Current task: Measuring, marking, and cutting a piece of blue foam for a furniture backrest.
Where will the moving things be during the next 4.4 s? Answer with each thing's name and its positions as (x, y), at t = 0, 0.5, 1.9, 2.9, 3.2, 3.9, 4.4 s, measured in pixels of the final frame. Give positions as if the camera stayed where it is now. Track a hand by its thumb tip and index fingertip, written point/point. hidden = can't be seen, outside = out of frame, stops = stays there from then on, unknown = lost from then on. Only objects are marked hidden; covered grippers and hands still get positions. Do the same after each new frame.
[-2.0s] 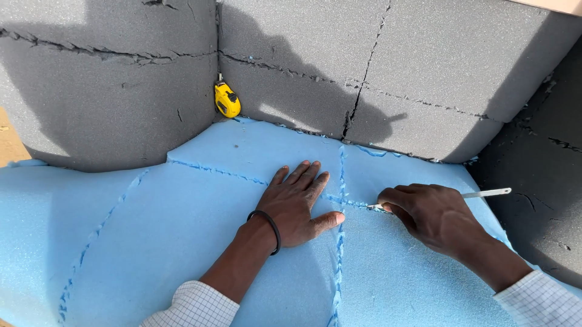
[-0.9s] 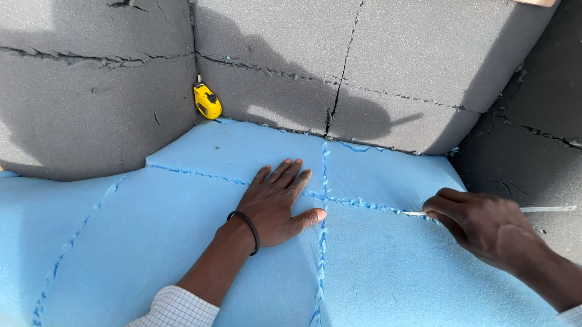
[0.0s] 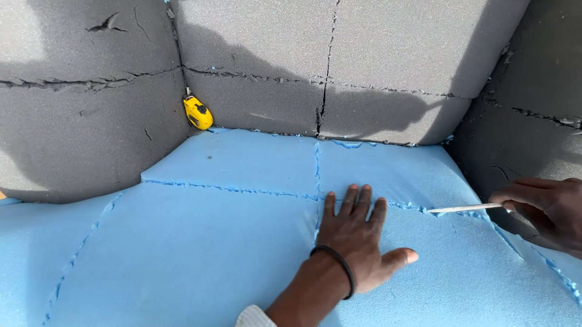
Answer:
thin metal hacksaw blade: (505, 205) (516, 206) (555, 218) (563, 226) (557, 229) (549, 223) (552, 215)
left hand: (414, 250)/(380, 196) (437, 246)/(408, 196) (435, 243)/(407, 194) (437, 242)/(408, 193) (437, 241)/(408, 193) (439, 240)/(409, 192) (439, 244)/(409, 214)
right hand: (510, 202)/(493, 198) (510, 210)/(495, 202) (535, 218)/(518, 208) (560, 221)/(554, 214) (553, 221)/(541, 218) (560, 222)/(533, 211) (546, 210)/(528, 205)

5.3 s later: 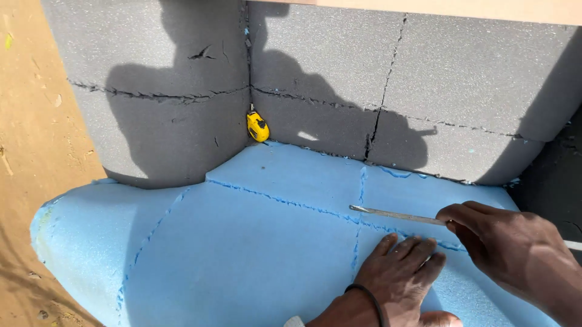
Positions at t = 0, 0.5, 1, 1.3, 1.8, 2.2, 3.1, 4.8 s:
thin metal hacksaw blade: (459, 225) (322, 191) (288, 182) (313, 178) (372, 202) (413, 207) (518, 236) outside
left hand: (449, 315)/(431, 249) (249, 205)/(240, 189) (235, 193)/(235, 195) (233, 189)/(231, 179) (261, 199)/(255, 182) (320, 223)/(313, 201) (339, 226)/(336, 205) (476, 288)/(439, 245)
right hand: (452, 221)/(442, 213) (318, 196)/(291, 178) (269, 187)/(251, 186) (289, 183)/(273, 187) (345, 211)/(314, 197) (383, 209)/(346, 201) (481, 236)/(456, 224) outside/(567, 272)

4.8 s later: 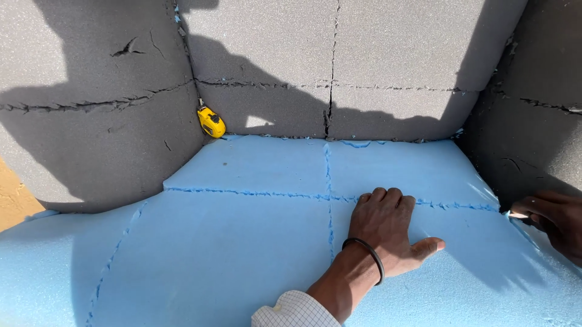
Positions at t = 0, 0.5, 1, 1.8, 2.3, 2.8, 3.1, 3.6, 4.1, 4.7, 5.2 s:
thin metal hacksaw blade: (546, 216) (531, 197) (507, 166) (344, 171) (349, 161) (348, 153) (361, 143) (360, 137) stops
left hand: (444, 246)/(407, 213) (445, 241)/(407, 210) (355, 167)/(341, 154) (332, 145)/(322, 142) (333, 144)/(328, 135) (325, 132)/(323, 142) (324, 132)/(325, 139) (321, 134)/(322, 142) (319, 135)/(321, 142) (321, 135)/(323, 143) (319, 132)/(323, 138)

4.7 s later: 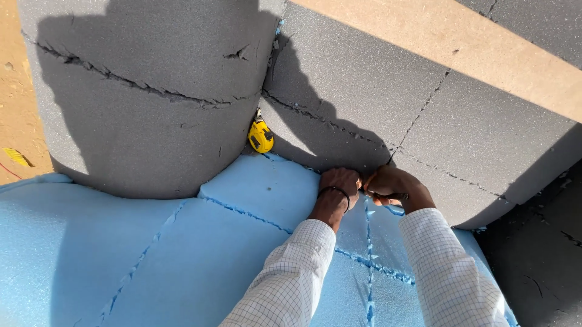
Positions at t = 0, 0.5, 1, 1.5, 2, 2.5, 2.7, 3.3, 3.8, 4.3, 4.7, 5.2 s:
thin metal hacksaw blade: (387, 194) (386, 197) (380, 199) (387, 202) (380, 198) (385, 202) (390, 204) (403, 221) (404, 237) (404, 253) (396, 253) (400, 274)
left hand: (354, 181)/(352, 187) (357, 180)/(356, 185) (356, 185)/(361, 190) (356, 185)/(357, 193) (355, 185)/(357, 190) (364, 218)/(359, 199) (357, 281)/(349, 242) outside/(339, 272) stops
right hand: (371, 190)/(367, 196) (375, 192)/(369, 192) (373, 198)/(366, 200) (377, 201)/(370, 203) (370, 194)/(368, 200) (372, 197)/(370, 204) (377, 204)/(374, 208) (390, 217)/(388, 226) (389, 229)/(382, 229) (390, 245)/(381, 236) (384, 248)/(376, 234) (389, 270)/(379, 249)

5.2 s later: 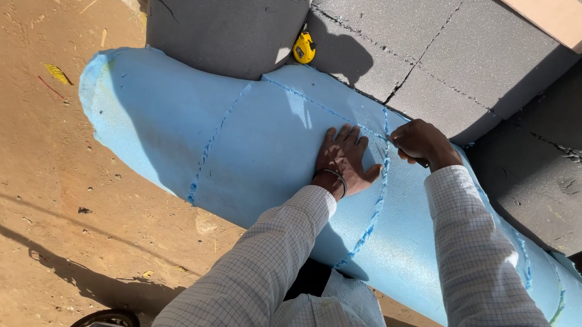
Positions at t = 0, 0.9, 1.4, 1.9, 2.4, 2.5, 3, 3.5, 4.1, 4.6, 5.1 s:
thin metal hacksaw blade: (407, 152) (403, 173) (396, 189) (396, 192) (395, 202) (398, 212) (394, 227) (386, 254) (374, 265) (360, 275) (344, 280)
left hand: (384, 165)/(366, 140) (381, 163)/(366, 139) (368, 207)/(363, 175) (368, 205)/(365, 173) (368, 204)/(365, 171) (369, 203)/(366, 170) (373, 200)/(367, 168) (373, 202)/(367, 169) (360, 232)/(361, 193) (360, 232)/(360, 188) (362, 220)/(361, 191)
right hand: (400, 146)/(393, 137) (393, 166)/(390, 155) (390, 180)/(386, 166) (391, 184)/(383, 170) (392, 193)/(383, 179) (393, 200)/(384, 184) (388, 215)/(379, 195) (379, 242)/(376, 215) (375, 261)/(374, 232) (363, 266)/(361, 241) (351, 267)/(355, 243)

